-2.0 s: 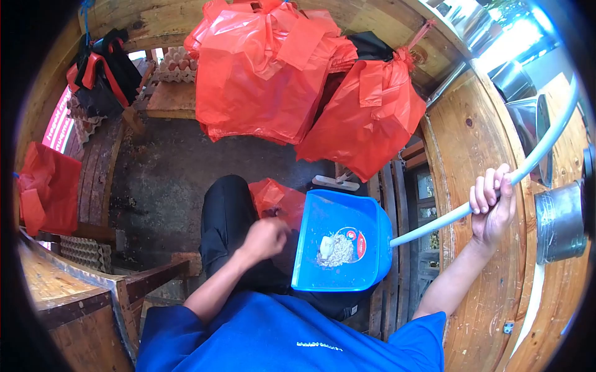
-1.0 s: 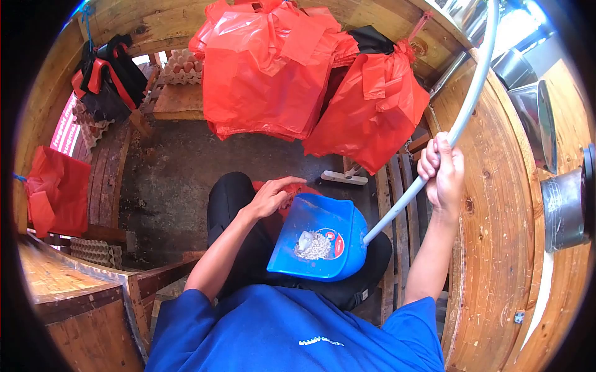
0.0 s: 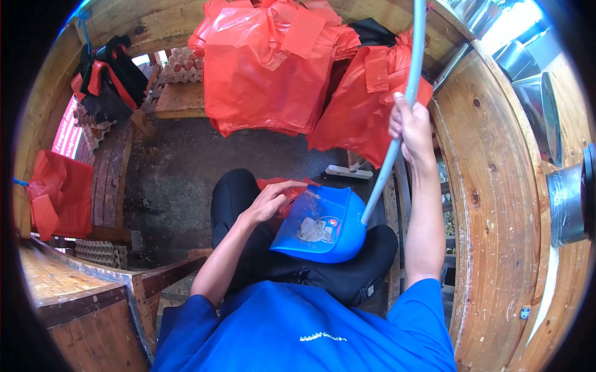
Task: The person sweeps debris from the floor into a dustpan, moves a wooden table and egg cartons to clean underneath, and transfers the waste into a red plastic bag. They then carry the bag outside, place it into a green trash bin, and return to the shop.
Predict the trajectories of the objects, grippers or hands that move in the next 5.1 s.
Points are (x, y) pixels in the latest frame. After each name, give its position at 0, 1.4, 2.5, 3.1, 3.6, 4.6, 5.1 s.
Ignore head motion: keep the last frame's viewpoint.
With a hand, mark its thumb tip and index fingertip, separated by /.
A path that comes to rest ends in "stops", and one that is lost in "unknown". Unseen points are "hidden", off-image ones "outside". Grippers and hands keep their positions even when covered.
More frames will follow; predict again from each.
blue long-handled dustpan: (324, 225) (327, 220) (336, 221) (379, 207) (363, 230) (383, 220) (383, 220)
small red plastic bag: (282, 197) (286, 197) (290, 199) (296, 190) (298, 190) (396, 139) hidden
left hand: (285, 201)/(304, 185) (281, 202)/(300, 188) (283, 198)/(302, 184) (316, 210)/(311, 176) (298, 188)/(301, 183) (406, 114)/(410, 103) unknown
right hand: (396, 94)/(399, 111) (389, 81)/(389, 95) (379, 87)/(377, 98) (482, 184)/(478, 188) (414, 222)/(410, 224) (399, 206)/(416, 177) unknown

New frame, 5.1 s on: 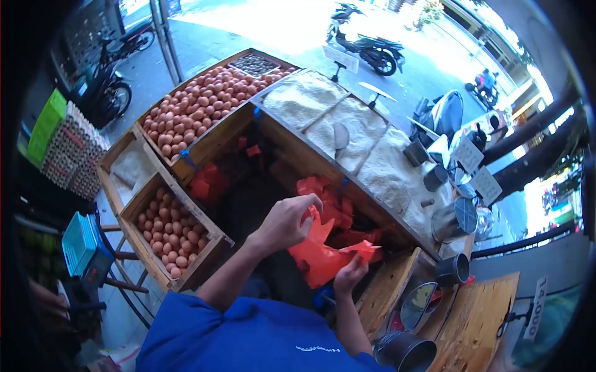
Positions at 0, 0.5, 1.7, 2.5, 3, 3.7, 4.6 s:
small red plastic bag: (321, 258) (298, 234) (225, 344) outside (128, 356) (60, 309) (30, 224)
left hand: (311, 219)/(316, 208) (268, 210)/(269, 191) (217, 332)/(208, 328) outside (111, 369)/(115, 366) unknown
right hand: (359, 251)/(352, 247) (362, 199)/(351, 208) (207, 322)/(205, 321) (155, 371)/(142, 368) (121, 334)/(122, 330) (61, 312)/(57, 304) unknown

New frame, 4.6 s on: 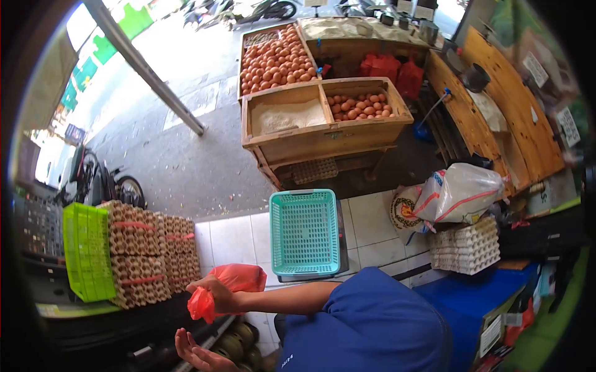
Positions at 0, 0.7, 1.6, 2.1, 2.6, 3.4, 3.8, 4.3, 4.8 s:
small red plastic bag: (235, 280) (178, 198) (222, 110) (231, 66) (266, 41) (308, 19) outside outside (383, 8)
left hand: (191, 345)/(184, 333) (111, 217)/(114, 215) (163, 146)/(165, 150) (194, 58)/(195, 60) (213, 45)/(212, 48) (274, 15)/(272, 17) (315, 2)/(315, 3) outside outside
right hand: (193, 303)/(199, 298) (193, 171)/(191, 184) (221, 115)/(227, 120) (226, 66)/(229, 70) (247, 44)/(247, 48) (307, 20)/(307, 22) outside outside (386, 10)/(386, 10)

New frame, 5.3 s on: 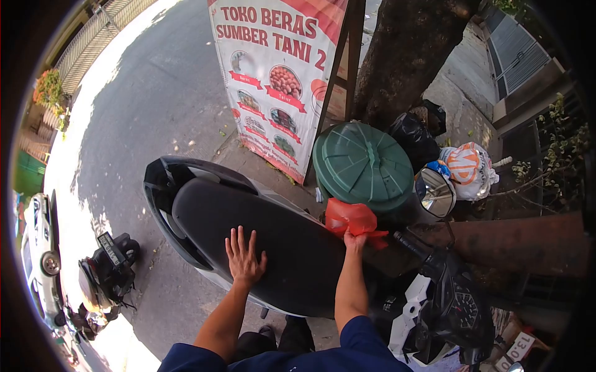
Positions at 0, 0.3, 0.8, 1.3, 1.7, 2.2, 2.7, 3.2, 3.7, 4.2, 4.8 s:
right hand: (368, 223)/(363, 218) (360, 214)/(356, 208) (369, 208)/(368, 204) (356, 208)/(366, 205) (368, 209)/(375, 206) (339, 292)/(355, 286) (350, 322)/(353, 311) outside outside outside outside

